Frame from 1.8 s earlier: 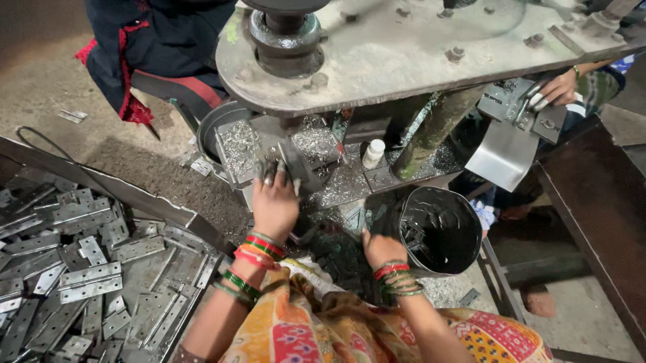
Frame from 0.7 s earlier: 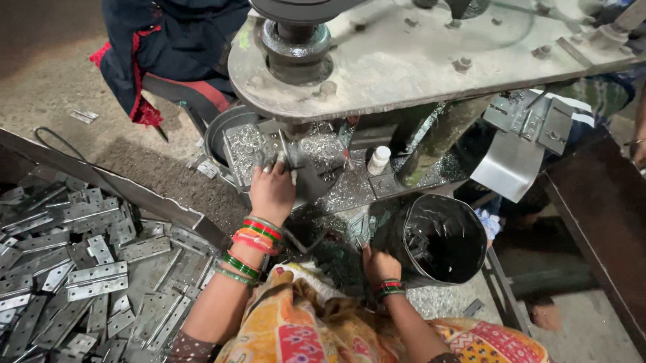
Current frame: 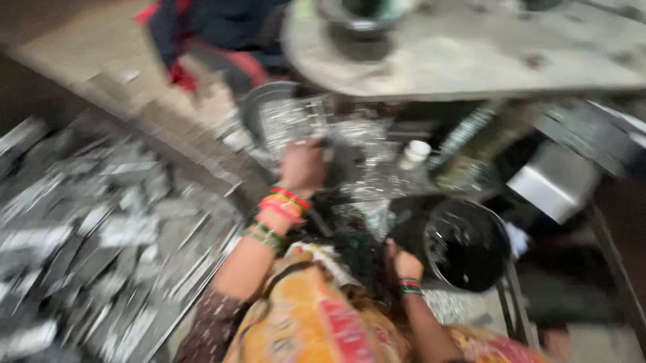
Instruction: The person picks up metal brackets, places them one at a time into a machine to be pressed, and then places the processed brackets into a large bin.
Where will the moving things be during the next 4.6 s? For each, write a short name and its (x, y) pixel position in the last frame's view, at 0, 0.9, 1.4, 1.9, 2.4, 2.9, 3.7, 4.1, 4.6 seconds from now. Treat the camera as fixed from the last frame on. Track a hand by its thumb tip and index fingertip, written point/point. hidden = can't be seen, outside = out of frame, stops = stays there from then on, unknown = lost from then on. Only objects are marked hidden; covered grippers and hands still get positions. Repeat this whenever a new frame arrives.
bent metal lever handle: (358, 234) (371, 210) (370, 215) (369, 215) (363, 220) (362, 218) (364, 217) (364, 218) (363, 223)
steel hinge bracket: (311, 123) (327, 120) stops
steel hinge bracket: hidden (114, 196) (112, 215) (123, 214) (148, 243) (334, 165) (339, 168) (336, 160) (332, 154)
left hand: (321, 161)/(318, 160) (137, 212)/(149, 198) (124, 240)/(121, 218) (143, 246)/(137, 219) (148, 254)/(135, 240) (317, 175)/(316, 143) (342, 195)/(336, 185) (343, 181)/(336, 165) (338, 175)/(331, 159)
right hand: (390, 242)/(396, 260) (412, 226)/(421, 252) (407, 231)/(417, 256) (408, 232)/(420, 253) (400, 234)/(411, 255) (397, 236)/(409, 260) (398, 235)/(408, 258) stops

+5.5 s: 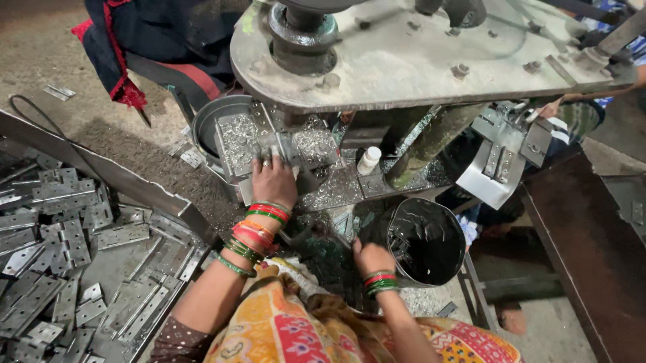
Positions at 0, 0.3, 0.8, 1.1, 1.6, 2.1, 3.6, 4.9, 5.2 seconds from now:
steel hinge bracket: (280, 151) (280, 149) (277, 141) (277, 140) (273, 142) (272, 129) hidden hidden hidden
steel hinge bracket: hidden hidden hidden hidden hidden hidden (291, 169) (287, 161) (283, 152)
left hand: (290, 169)/(284, 165) (291, 172)/(283, 169) (281, 165)/(281, 166) (282, 170)/(280, 174) (284, 172)/(281, 168) (277, 166)/(276, 169) (294, 190)/(295, 173) (297, 182)/(290, 175) (291, 177)/(288, 176)

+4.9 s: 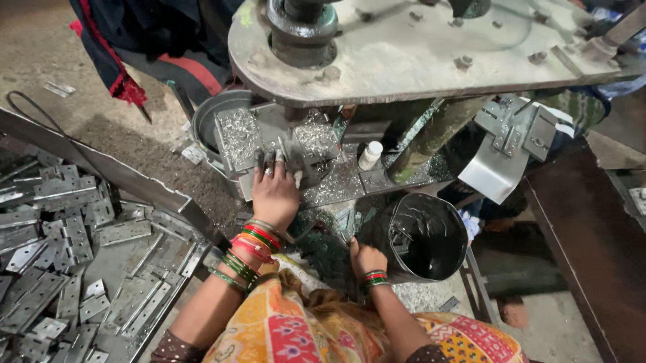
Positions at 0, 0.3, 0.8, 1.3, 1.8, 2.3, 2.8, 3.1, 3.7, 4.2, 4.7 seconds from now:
bent metal lever handle: (323, 228) (321, 219) (318, 223) (320, 230) (320, 218) (337, 218) (331, 209) stops
steel hinge bracket: (283, 156) (278, 148) (274, 142) (276, 137) (266, 125) stops
steel hinge bracket: hidden hidden hidden hidden hidden hidden (44, 293) (47, 287) (47, 295) (99, 273) (108, 277)
left hand: (292, 178)/(286, 171) (286, 173)/(284, 172) (282, 172)/(279, 175) (277, 166)/(276, 173) (276, 158)/(275, 165) (271, 197)/(264, 185) (93, 298)/(58, 300) (69, 302)/(64, 306) (6, 329)/outside (102, 297)/(91, 298) (117, 282)/(113, 275)
right hand: (353, 240)/(359, 252) (356, 230)/(367, 250) (351, 235)/(359, 252) (349, 239)/(360, 254) (355, 228)/(366, 247) (365, 226)/(378, 248) (369, 219)/(382, 242) stops

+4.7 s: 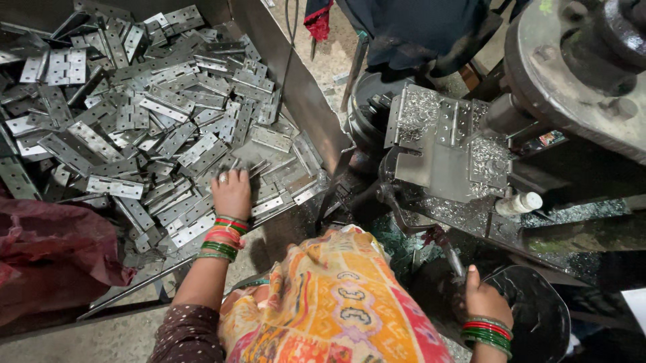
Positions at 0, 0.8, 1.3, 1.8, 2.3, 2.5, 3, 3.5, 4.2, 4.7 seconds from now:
bent metal lever handle: (438, 233) (436, 240) (436, 243) (426, 243) (428, 245) (416, 248) (426, 244) (416, 244) (422, 245) (438, 247)
steel hinge bracket: (240, 173) (439, 181) (442, 174) (440, 167) (446, 157) (444, 153) (443, 146) (446, 138) (447, 135) hidden
left hand: (242, 181)/(243, 174) (401, 196)/(406, 196) (430, 198)/(425, 187) (430, 190)/(424, 183) (428, 180)/(425, 174) (429, 174)/(425, 169) (429, 167)/(423, 166) (429, 165)/(422, 163) (435, 161)/(424, 163) (436, 211)/(446, 200)
right hand: (473, 268)/(469, 297) (456, 276)/(460, 290) (443, 281)/(464, 288) (430, 283)/(451, 285) (430, 291)/(450, 290) (423, 292)/(441, 283) (443, 296)/(452, 291) (431, 292)/(444, 285) (433, 300)/(447, 287) (455, 292)/(466, 287)

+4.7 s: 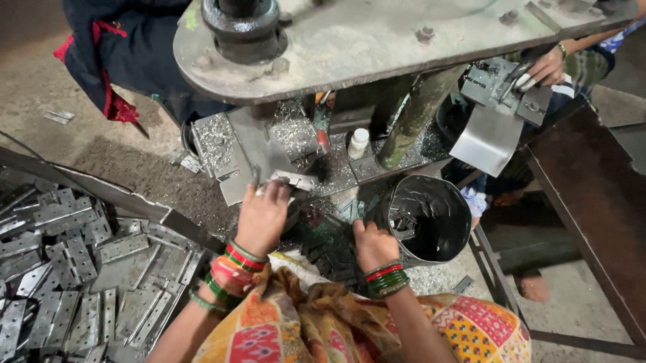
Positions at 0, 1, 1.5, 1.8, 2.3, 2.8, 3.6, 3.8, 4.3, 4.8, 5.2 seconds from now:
steel hinge bracket: (291, 180) (261, 161) (261, 159) (262, 158) (260, 153) (256, 144) (253, 135) (253, 127) stops
left hand: (279, 200)/(280, 186) (275, 179)/(265, 171) (275, 179)/(269, 176) (277, 182)/(269, 177) (272, 175)/(267, 176) (268, 170)/(265, 170) (261, 165)/(260, 167) (262, 159)/(261, 163) (237, 217)/(224, 202) (94, 300)/(60, 301) (76, 308)/(48, 309)
right hand: (360, 240)/(362, 230) (356, 246)/(361, 233) (361, 243)/(361, 236) (358, 237)/(366, 236) (360, 245)/(363, 235) (351, 257)/(356, 233) (358, 248)/(361, 232) (356, 254)/(359, 234) (362, 243)/(372, 220) (366, 242)/(375, 216) (368, 242)/(377, 217)

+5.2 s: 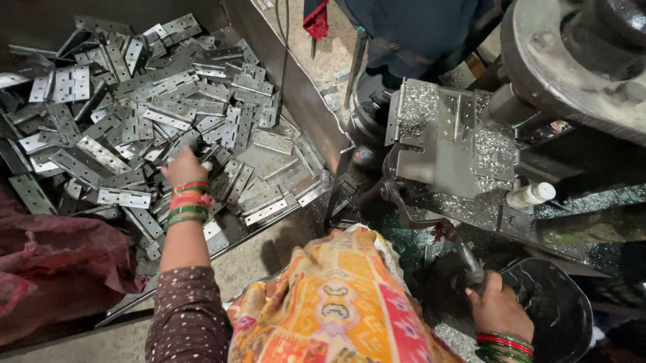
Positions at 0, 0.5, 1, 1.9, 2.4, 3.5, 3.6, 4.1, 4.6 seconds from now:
bent metal lever handle: (447, 229) (441, 236) (445, 239) (437, 239) (433, 242) (420, 241) (422, 242) (417, 244) (430, 246)
steel hinge bracket: (185, 144) (219, 159) (467, 181) (448, 159) (455, 154) (457, 148) (456, 147) (451, 141) (454, 129)
left hand: (204, 164)/(188, 151) (224, 162)/(212, 159) (438, 202)/(447, 194) (432, 183)/(428, 177) (447, 180)/(439, 172) (439, 177)/(432, 175) (437, 179)/(429, 177) (433, 164)/(429, 163) (431, 160)/(425, 164)
right hand: (469, 291)/(493, 275) (455, 293)/(477, 288) (455, 290)/(476, 281) (451, 287)/(468, 280) (451, 297)/(457, 285) (425, 294)/(444, 277) (431, 293)/(449, 278) (426, 296)/(442, 281) (448, 294)/(460, 283)

